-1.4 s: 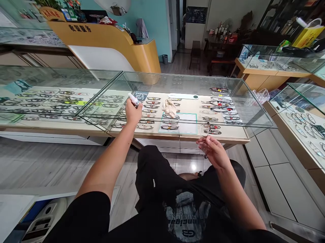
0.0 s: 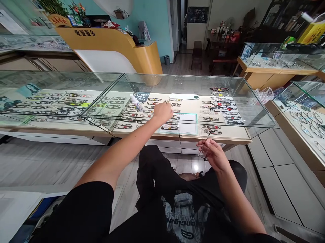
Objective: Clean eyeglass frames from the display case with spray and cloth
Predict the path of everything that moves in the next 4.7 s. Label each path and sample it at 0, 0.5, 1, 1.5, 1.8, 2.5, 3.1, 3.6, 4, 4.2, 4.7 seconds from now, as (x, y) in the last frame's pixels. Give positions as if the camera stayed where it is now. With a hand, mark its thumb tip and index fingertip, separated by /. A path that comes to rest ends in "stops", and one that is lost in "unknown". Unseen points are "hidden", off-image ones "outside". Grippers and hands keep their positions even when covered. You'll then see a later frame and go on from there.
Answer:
beige cleaning cloth: (170, 110) (164, 112) (182, 130) (188, 132) (192, 133) (191, 132) (189, 135) stops
dark-rimmed eyeglasses with orange tag: (206, 144) (206, 144) (199, 142) (195, 143) stops
left hand: (172, 110)/(170, 108) (168, 106)/(166, 108) (186, 128)/(185, 126) (192, 134)/(193, 133) (189, 137)/(195, 131) (194, 128)/(194, 134) (196, 137)/(194, 139) (194, 137)/(193, 138) (193, 130)/(191, 136) (194, 137)/(192, 134) (191, 130)/(191, 135)
right hand: (206, 142)/(207, 145) (207, 140)/(207, 144) (200, 140)/(201, 145) (196, 142)/(197, 146) (196, 141)/(197, 144) (195, 141)/(194, 144) (194, 143)/(191, 147) (196, 143)/(193, 146) (193, 143)/(188, 146) (195, 142)/(192, 145) (193, 142)/(190, 146)

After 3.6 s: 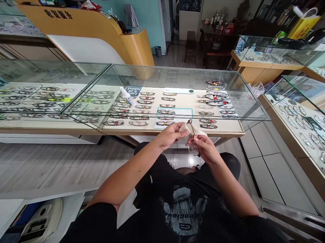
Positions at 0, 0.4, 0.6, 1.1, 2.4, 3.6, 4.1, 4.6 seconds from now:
beige cleaning cloth: (188, 130) (187, 129) (187, 129) (186, 130) (183, 137) (182, 139) (182, 136) (182, 135)
left hand: (192, 132)/(190, 133) (191, 125)/(188, 131) (191, 132)/(189, 129) (188, 124)/(188, 129) (179, 137)/(190, 132) (179, 140)/(190, 135) (179, 137)/(184, 138) (179, 136)/(185, 138)

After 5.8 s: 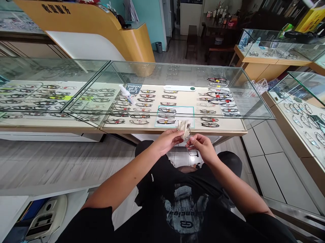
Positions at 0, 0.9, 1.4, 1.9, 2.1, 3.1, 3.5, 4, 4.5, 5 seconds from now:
beige cleaning cloth: (183, 128) (182, 130) (184, 131) (182, 129) (183, 128) (183, 130) (183, 131) (184, 137) (180, 143) (183, 137)
dark-rimmed eyeglasses with orange tag: (191, 140) (191, 142) (192, 140) (191, 138) (191, 138) (191, 139) (191, 139) (196, 139) (201, 132) (202, 130)
right hand: (190, 137)/(191, 143) (188, 140)/(190, 144) (191, 137)/(192, 142) (189, 137)/(191, 142) (191, 136)/(192, 141) (190, 136)/(192, 141) (191, 136)/(193, 141) (202, 131)/(201, 133) (203, 133)/(202, 134) (203, 131)/(203, 132)

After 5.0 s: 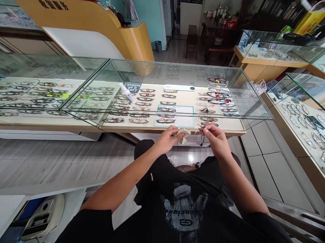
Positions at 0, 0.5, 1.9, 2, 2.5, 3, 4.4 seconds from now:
beige cleaning cloth: (183, 136) (188, 141) (189, 141) (190, 141) (190, 140) (192, 140) (194, 140)
left hand: (185, 134)/(186, 136) (190, 133)/(193, 137) (193, 133)/(187, 139) (194, 134)/(189, 139) (195, 137)/(196, 138) (199, 139)/(198, 138) (199, 135)/(197, 137)
right hand: (204, 130)/(203, 131) (200, 129)/(200, 130) (196, 129)/(196, 132) stops

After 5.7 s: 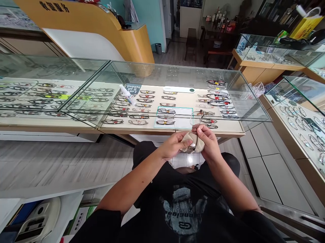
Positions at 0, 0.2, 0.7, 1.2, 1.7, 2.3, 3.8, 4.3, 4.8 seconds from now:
beige cleaning cloth: (192, 142) (192, 143) (192, 141) (193, 140) (191, 136) (161, 96) stops
dark-rimmed eyeglasses with orange tag: (197, 128) (195, 128) (197, 128) (199, 128) (206, 124) (219, 120) (202, 102) hidden hidden
left hand: (194, 141)/(195, 141) (196, 142)/(194, 140) (195, 144)/(195, 139) (196, 139)/(195, 138) (193, 130)/(192, 137) (149, 82)/(158, 87) (190, 116)/(180, 92) unknown
right hand: (197, 129)/(196, 133) (195, 130)/(195, 134) (197, 129)/(197, 133) (198, 129)/(200, 132) (204, 126)/(205, 130) (225, 119)/(221, 125) (232, 121)/(233, 100) unknown

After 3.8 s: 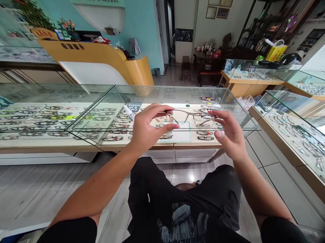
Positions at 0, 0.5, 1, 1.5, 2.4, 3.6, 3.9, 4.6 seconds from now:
dark-rimmed eyeglasses with orange tag: (190, 117) hidden hidden outside outside (185, 134) (185, 144) (186, 145)

